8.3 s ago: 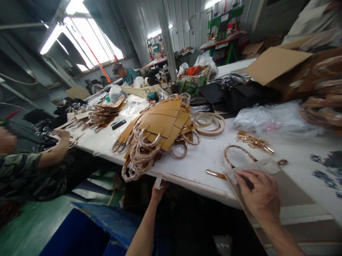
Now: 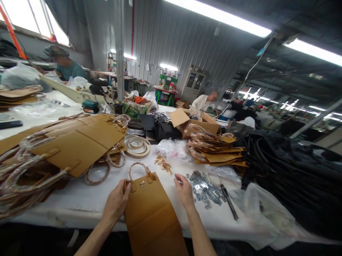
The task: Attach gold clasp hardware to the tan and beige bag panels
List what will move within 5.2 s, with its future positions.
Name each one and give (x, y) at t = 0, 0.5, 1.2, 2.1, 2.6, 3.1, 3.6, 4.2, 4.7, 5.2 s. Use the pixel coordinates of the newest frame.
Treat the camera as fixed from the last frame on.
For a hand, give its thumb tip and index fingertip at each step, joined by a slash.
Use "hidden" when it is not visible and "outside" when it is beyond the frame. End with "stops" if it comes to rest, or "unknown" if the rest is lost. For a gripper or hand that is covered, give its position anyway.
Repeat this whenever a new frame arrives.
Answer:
tan bag panel with beige back and handle: (153, 217) (151, 223) (155, 221) (158, 228) (156, 229) (158, 228) (157, 228) (160, 218) (158, 219) (155, 224)
small gold clasp piece: hidden (172, 172) (173, 176) (142, 194) (141, 190) (139, 190) (138, 191) (135, 190) (137, 192) (136, 196)
small gold clasp piece: hidden hidden hidden hidden hidden hidden hidden hidden (170, 167) (167, 185)
left hand: (130, 185)/(130, 184) (127, 183)/(130, 184) (134, 182)/(134, 182) (135, 185)/(137, 184) (134, 186)/(137, 184) (134, 187)/(137, 184) (134, 188)/(137, 185) (135, 188)/(137, 185) (133, 185)/(135, 184) (133, 185)/(136, 179)
right hand: (175, 178)/(174, 176) (172, 173)/(172, 172) (175, 177)/(176, 174) (144, 196)/(143, 192) (143, 191)/(142, 189) (140, 192)/(141, 190) (139, 193)/(138, 191) (137, 192)/(136, 189) (171, 169)/(171, 168) (168, 185)/(167, 183)

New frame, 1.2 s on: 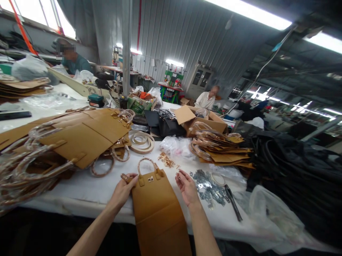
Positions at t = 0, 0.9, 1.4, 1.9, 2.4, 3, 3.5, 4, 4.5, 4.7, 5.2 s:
tan bag panel with beige back and handle: (159, 215) (161, 223) (160, 223) (161, 223) (160, 222) (164, 213) (162, 214) (159, 219) (158, 222) stops
small gold clasp piece: (177, 173) (146, 188) (145, 185) (144, 184) (142, 185) (140, 184) (141, 186) (140, 189) (139, 193) (139, 192) hidden
small gold clasp piece: hidden hidden hidden hidden hidden hidden (174, 163) (171, 181) (164, 184) (161, 184) (165, 176)
left hand: (139, 176)/(138, 176) (139, 179)/(141, 178) (139, 180)/(141, 178) (139, 181)/(141, 178) (138, 182)/(141, 180) (139, 182)/(142, 179) (137, 178)/(139, 178) (138, 179)/(141, 173) (159, 178)/(158, 178) (164, 177)/(164, 174) (159, 175)/(158, 172)
right hand: (179, 174)/(180, 171) (149, 191)/(147, 186) (148, 185)/(146, 184) (145, 186)/(145, 184) (143, 187)/(142, 185) (142, 186)/(140, 183) (176, 166)/(175, 164) (172, 181)/(171, 180) (167, 188)/(164, 186) (164, 186)/(162, 184) (166, 178)/(165, 176)

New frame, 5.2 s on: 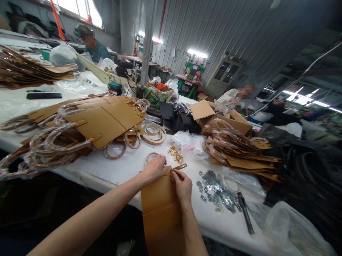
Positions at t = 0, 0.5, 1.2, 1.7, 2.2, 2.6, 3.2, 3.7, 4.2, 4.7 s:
tan bag panel with beige back and handle: (162, 212) (162, 212) (162, 212) (168, 207) (180, 221) (187, 231) (175, 226) (169, 210) (170, 217) (170, 216)
left hand: (167, 168)/(166, 164) (167, 165)/(161, 169) (166, 165)/(163, 169) (170, 167)/(164, 175) (169, 165)/(176, 183) (167, 161)/(176, 168) (161, 171)/(160, 173) (152, 180)/(148, 169) (146, 186)/(154, 185) (145, 183)/(153, 185)
right hand: (174, 172)/(173, 170) (172, 172)/(172, 170) (170, 170)/(167, 169) (201, 186)/(192, 182) (209, 186)/(180, 194) (219, 198)/(199, 188) (198, 188)/(196, 180) (183, 173)/(182, 168) (181, 176)/(181, 172) (181, 175)/(181, 171)

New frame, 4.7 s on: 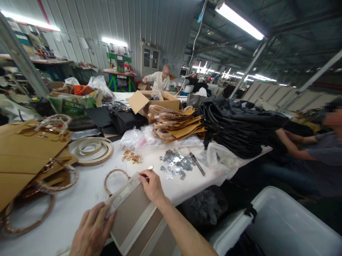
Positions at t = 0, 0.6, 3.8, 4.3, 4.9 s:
tan bag panel with beige back and handle: (144, 224) (144, 219) hidden (144, 216) (143, 220)
pile of silver backing plates: (177, 163) (177, 163) (168, 163) stops
left hand: (102, 219)/(114, 211) (109, 215)/(110, 209) unknown
right hand: (140, 177)/(138, 174) (175, 160)/(174, 158) (150, 163)/(153, 152) (180, 169)/(179, 162) (173, 179)/(170, 170)

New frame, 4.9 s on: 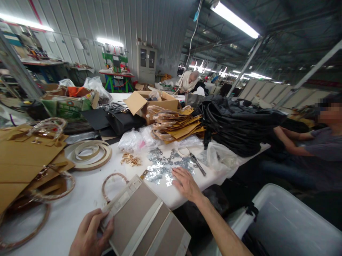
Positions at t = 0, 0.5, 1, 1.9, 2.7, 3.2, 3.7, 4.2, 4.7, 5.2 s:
tan bag panel with beige back and handle: (145, 226) (145, 224) (146, 225) (142, 229) (136, 251) (135, 253) (135, 252) (135, 250) (136, 251) (139, 239)
small silver backing plate: hidden hidden (171, 157) (168, 164) (106, 218) (106, 216) (103, 221) (101, 221) stops
left hand: (110, 221)/(108, 216) (111, 222)/(108, 216) (110, 221)/(108, 217) (108, 223)/(107, 216) (106, 229)/(104, 222) (105, 226)/(106, 223) (105, 233)/(101, 222) (106, 233)/(102, 223) (105, 233)/(101, 223) (105, 230)/(104, 220)
right hand: (175, 182)/(171, 172) (178, 176)/(174, 177) (173, 163)/(168, 158) (168, 164)/(167, 165) (107, 219)/(108, 221) (106, 217)/(108, 220) (104, 221)/(104, 224) (103, 221)/(102, 225) (104, 221)/(100, 226) (108, 222)/(103, 219)

